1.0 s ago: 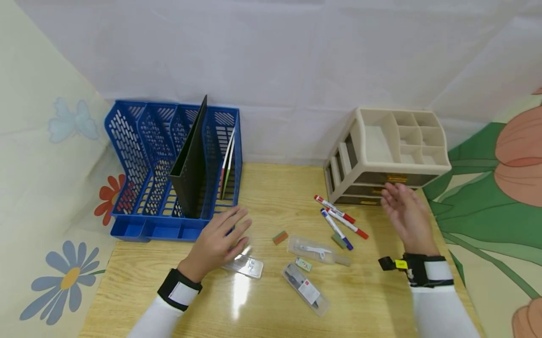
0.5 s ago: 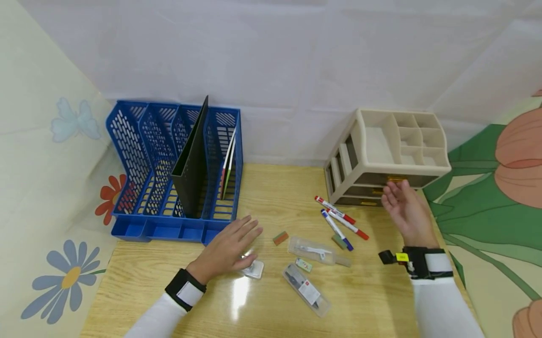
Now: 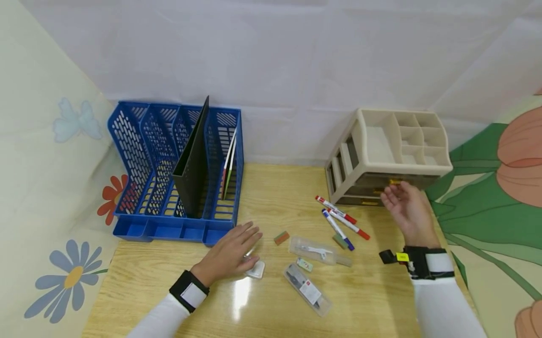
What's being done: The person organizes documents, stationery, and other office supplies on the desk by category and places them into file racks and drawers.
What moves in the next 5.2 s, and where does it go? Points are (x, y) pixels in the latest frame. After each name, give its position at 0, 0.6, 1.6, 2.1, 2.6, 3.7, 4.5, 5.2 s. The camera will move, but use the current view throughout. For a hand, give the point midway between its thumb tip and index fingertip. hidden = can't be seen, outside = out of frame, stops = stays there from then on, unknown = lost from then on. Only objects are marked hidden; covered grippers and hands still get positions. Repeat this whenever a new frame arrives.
translucent drawer with gold handle: (396, 181) (401, 188) (405, 197) stops
orange and green eraser: (281, 238) (281, 238) (281, 238) (281, 238) (281, 238) (279, 239) (293, 226) (335, 207)
left hand: (270, 247) (272, 246) (277, 242) (279, 233) (281, 227) (278, 224) unknown
right hand: (412, 183) (417, 198) (428, 221) (424, 228) (361, 236) (290, 240) (303, 227) (347, 206)

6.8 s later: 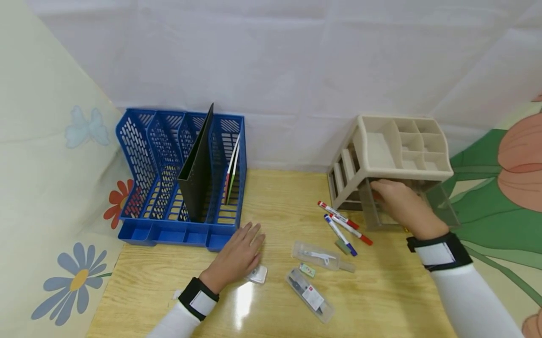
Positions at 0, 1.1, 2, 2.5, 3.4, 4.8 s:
left hand: (273, 245) (284, 232) (294, 233) (296, 234) (303, 233) (284, 241)
right hand: (386, 197) (364, 229) (349, 248) (351, 244) (345, 234) (409, 197)

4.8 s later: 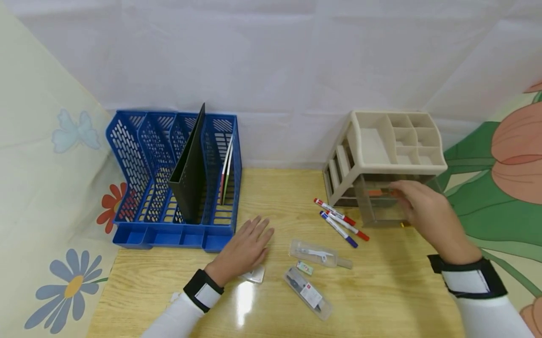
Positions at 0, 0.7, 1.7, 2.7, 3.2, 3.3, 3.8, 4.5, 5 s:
left hand: (281, 240) (279, 243) (287, 254) (304, 242) (310, 239) (311, 239) (313, 238) (317, 230) (313, 228)
right hand: (404, 193) (401, 190) (401, 197) (348, 252) (349, 260) (349, 259) (351, 256) (384, 227) (392, 202)

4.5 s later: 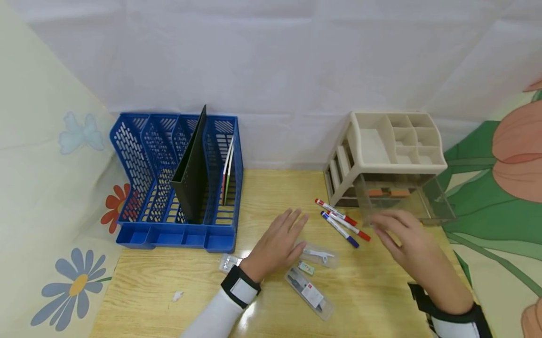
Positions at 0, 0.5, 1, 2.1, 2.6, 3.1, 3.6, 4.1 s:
left hand: (318, 229) (314, 228) (298, 229) (286, 233) (282, 243) (278, 250) stops
right hand: (383, 226) (391, 201) (385, 202) (384, 197) (338, 220) (319, 265) (318, 267) (311, 265)

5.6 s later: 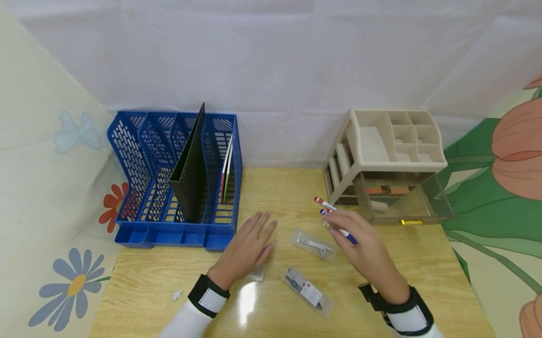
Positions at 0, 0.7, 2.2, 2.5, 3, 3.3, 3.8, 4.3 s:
white eraser with green label: hidden (390, 198) (404, 203) stops
left hand: (286, 234) (307, 235) (299, 227) (290, 225) (278, 228) (273, 233) (271, 242) (271, 246)
right hand: (339, 227) (401, 201) (410, 194) (418, 192) (439, 215) (435, 222) (432, 221) (430, 216)

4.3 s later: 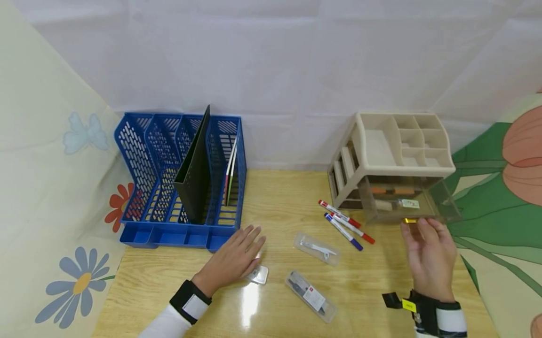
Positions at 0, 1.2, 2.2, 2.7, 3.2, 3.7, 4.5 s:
translucent drawer with gold handle: (408, 199) (401, 183) stops
translucent drawer with gold handle: hidden (374, 195) (382, 195) (386, 199) (390, 208) (392, 214) (391, 214)
left hand: (273, 249) (273, 255) (283, 245) (290, 242) (298, 240) (304, 240) (306, 232)
right hand: (437, 221) (421, 182) (403, 191) (405, 204) (414, 225) (418, 237) (372, 243)

